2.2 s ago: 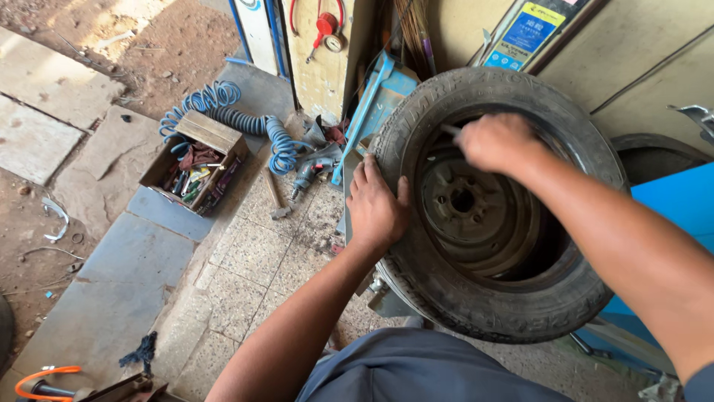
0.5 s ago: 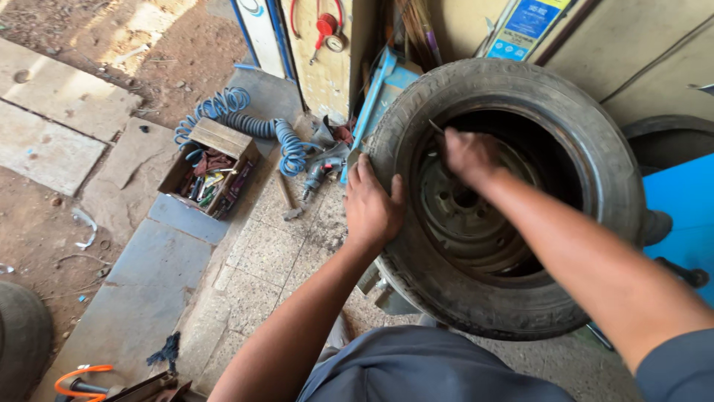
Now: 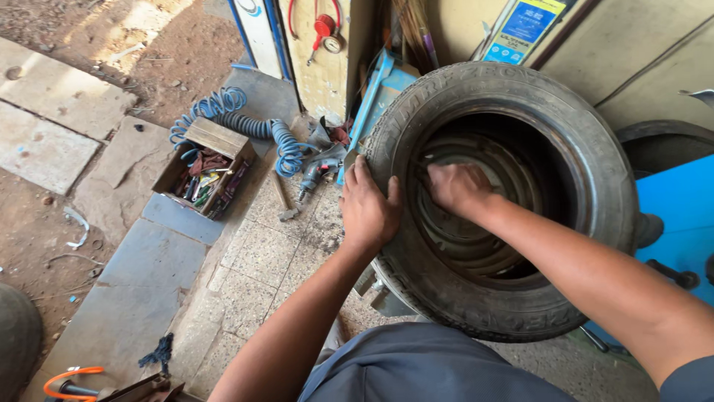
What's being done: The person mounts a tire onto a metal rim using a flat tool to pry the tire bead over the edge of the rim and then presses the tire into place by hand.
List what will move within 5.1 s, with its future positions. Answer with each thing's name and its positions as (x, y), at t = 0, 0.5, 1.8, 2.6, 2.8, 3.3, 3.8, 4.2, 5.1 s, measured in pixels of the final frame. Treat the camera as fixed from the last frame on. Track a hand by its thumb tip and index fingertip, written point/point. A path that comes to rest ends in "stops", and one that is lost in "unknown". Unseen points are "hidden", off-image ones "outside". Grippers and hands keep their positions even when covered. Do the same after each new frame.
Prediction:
flat metal tool with red handle: (431, 171) (453, 194) (484, 157) (468, 131) (492, 143) (472, 125) (498, 134) (515, 144) (499, 146)
worn black car tire: (501, 200) (500, 206) (523, 227) (538, 226) (535, 221) (539, 218) (543, 213) (541, 210) (535, 215)
left hand: (396, 180)/(358, 156) (396, 180)/(359, 155) (519, 164)/(505, 163) (496, 132)/(478, 134) (504, 154)/(490, 150) (500, 132)/(483, 133) (538, 134)/(500, 141) (542, 149)/(517, 156) (536, 151)/(512, 150)
right hand: (437, 167)/(439, 173) (448, 205)/(461, 210) (590, 258)/(608, 247) (584, 263)/(605, 251) (581, 263)/(600, 250) (583, 262)/(603, 248) (585, 260)/(604, 247) (584, 258)/(604, 245) (579, 255)/(599, 242)

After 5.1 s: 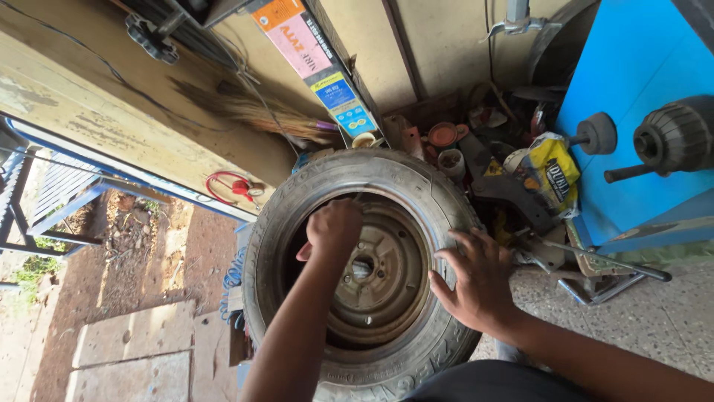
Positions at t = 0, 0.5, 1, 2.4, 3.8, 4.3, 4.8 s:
flat metal tool with red handle: (329, 228) (346, 224) (338, 221) (333, 215) (335, 210) (352, 216) (329, 202)
left hand: (359, 207)/(349, 215) (360, 210)/(353, 223) (349, 206)/(346, 226) (355, 205)/(351, 211) (359, 201)/(355, 208) (369, 205)/(364, 208) (362, 196)/(352, 199)

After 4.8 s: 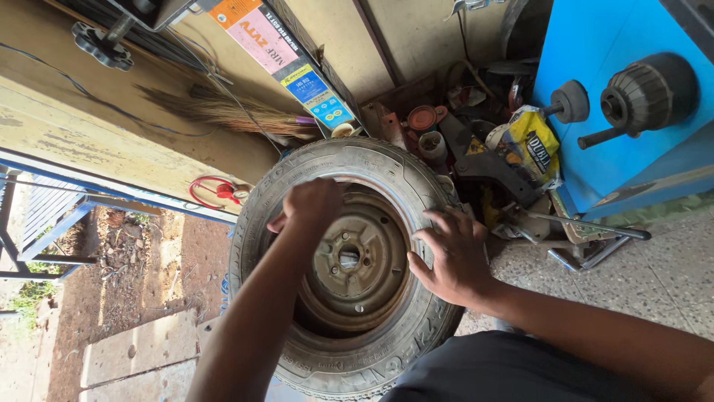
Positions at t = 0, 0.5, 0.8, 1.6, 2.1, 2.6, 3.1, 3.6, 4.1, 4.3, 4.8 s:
flat metal tool with red handle: (303, 205) (304, 203) (322, 203) (337, 209) (350, 217) (315, 215) (326, 218) (323, 207) (322, 212) (320, 207) (323, 214)
left hand: (335, 197)/(327, 201) (330, 195)/(326, 199) (343, 200)/(337, 202) (343, 195)/(339, 213) (356, 206)/(349, 222) (343, 208)/(346, 205) (349, 207)/(349, 208) (350, 204)/(352, 201) (349, 203)/(344, 209) (346, 203)/(342, 205) (348, 200)/(344, 201)

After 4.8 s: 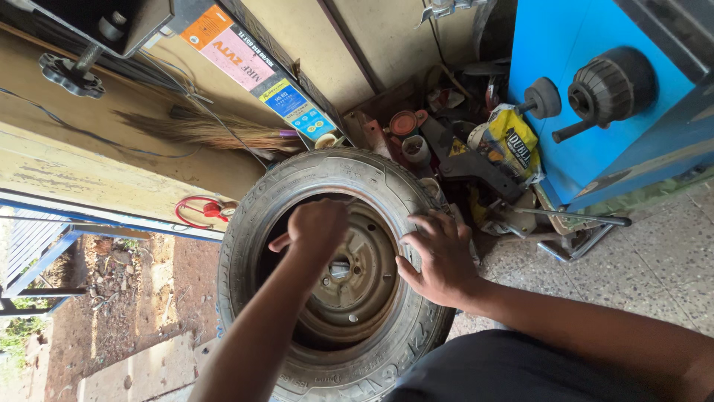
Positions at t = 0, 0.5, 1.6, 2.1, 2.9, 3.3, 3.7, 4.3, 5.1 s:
flat metal tool with red handle: (311, 224) (300, 218) (293, 231) (292, 247) (312, 236) (317, 233) (314, 235) (333, 239) (323, 226)
left hand: (335, 210)/(331, 210) (331, 211)/(324, 217) (314, 211)/(301, 230) (322, 222)/(316, 234) (335, 215)/(328, 227) (331, 221)/(328, 227) (341, 225)/(342, 227) (352, 234)/(352, 235) (349, 223)/(345, 226)

